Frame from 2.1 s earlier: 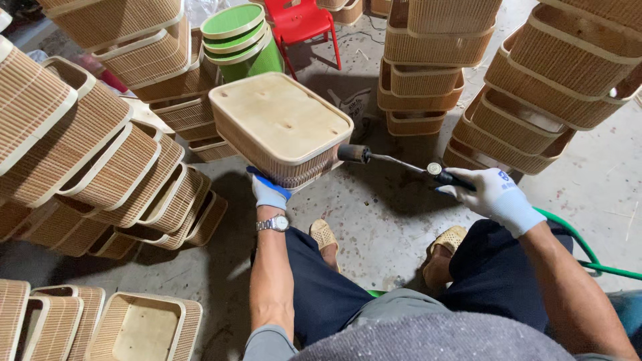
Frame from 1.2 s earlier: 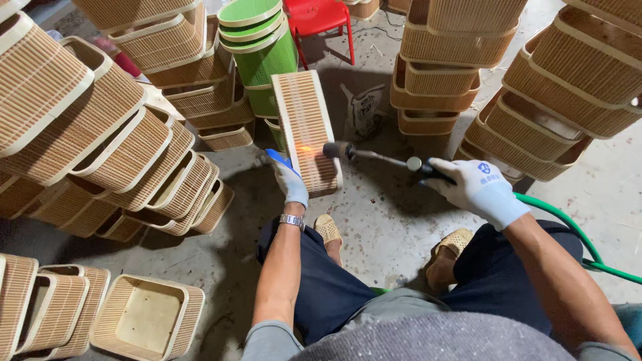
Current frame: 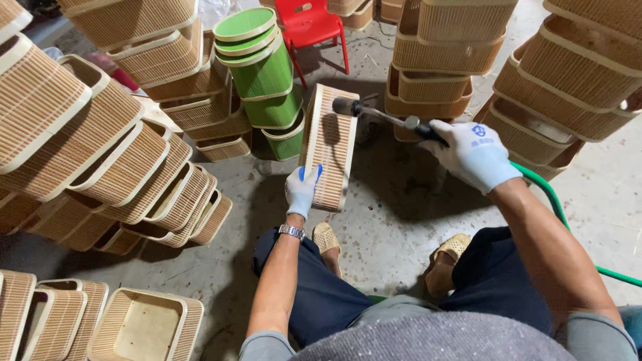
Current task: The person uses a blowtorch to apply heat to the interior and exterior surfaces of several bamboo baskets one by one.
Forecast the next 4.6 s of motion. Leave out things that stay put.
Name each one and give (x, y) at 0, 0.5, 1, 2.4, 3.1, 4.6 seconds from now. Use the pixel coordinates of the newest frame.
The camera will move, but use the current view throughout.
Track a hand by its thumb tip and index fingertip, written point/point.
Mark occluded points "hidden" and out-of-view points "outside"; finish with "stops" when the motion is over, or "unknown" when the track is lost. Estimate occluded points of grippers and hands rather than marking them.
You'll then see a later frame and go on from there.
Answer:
rectangular bamboo basket: (329, 147) (326, 136) (378, 149) (348, 172) (332, 150) (309, 121)
gas blowtorch with green hose: (387, 117) (436, 119) (446, 69) (378, 155) (416, 156) (390, 150)
left hand: (317, 167)/(315, 174) (336, 176)/(327, 178) (385, 216)/(377, 208) (324, 173)/(310, 163) (306, 172)/(298, 168) (294, 163)/(274, 166)
right hand: (423, 147)/(426, 134) (468, 155)/(476, 136) (446, 128)/(473, 123) (420, 184)/(426, 160) (447, 187)/(457, 175) (419, 180)/(433, 172)

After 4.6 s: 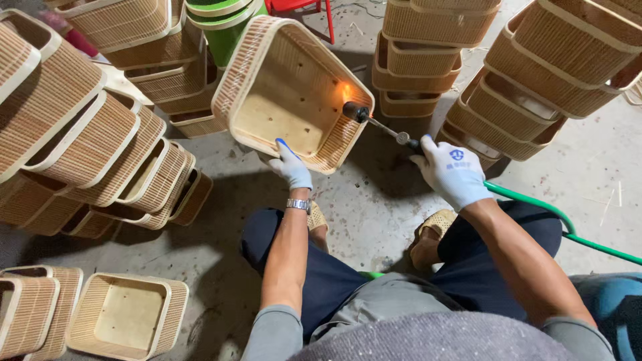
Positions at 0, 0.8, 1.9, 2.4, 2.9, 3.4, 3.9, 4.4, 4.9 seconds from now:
rectangular bamboo basket: (293, 95) (314, 100) (324, 119) (267, 100) (275, 96) (286, 82) (328, 132) (379, 189) (404, 183)
gas blowtorch with green hose: (382, 127) (352, 127) (361, 110) (411, 159) (436, 138) (462, 138) (497, 96) (499, 108) (480, 115)
left hand: (278, 141)/(256, 144) (280, 137)/(276, 132) (285, 146)/(284, 141) (256, 139)/(266, 133) (246, 125)/(258, 119) (237, 88)/(238, 97) (292, 108)/(287, 117) (354, 182)/(351, 184) (396, 187)/(389, 190)
right hand: (412, 160)/(427, 152) (385, 156)/(388, 138) (397, 151)/(406, 130) (454, 192)/(452, 172) (477, 175)/(479, 155) (500, 178)/(502, 159) (523, 157)/(529, 141) (517, 151)/(533, 139) (501, 150)/(515, 141)

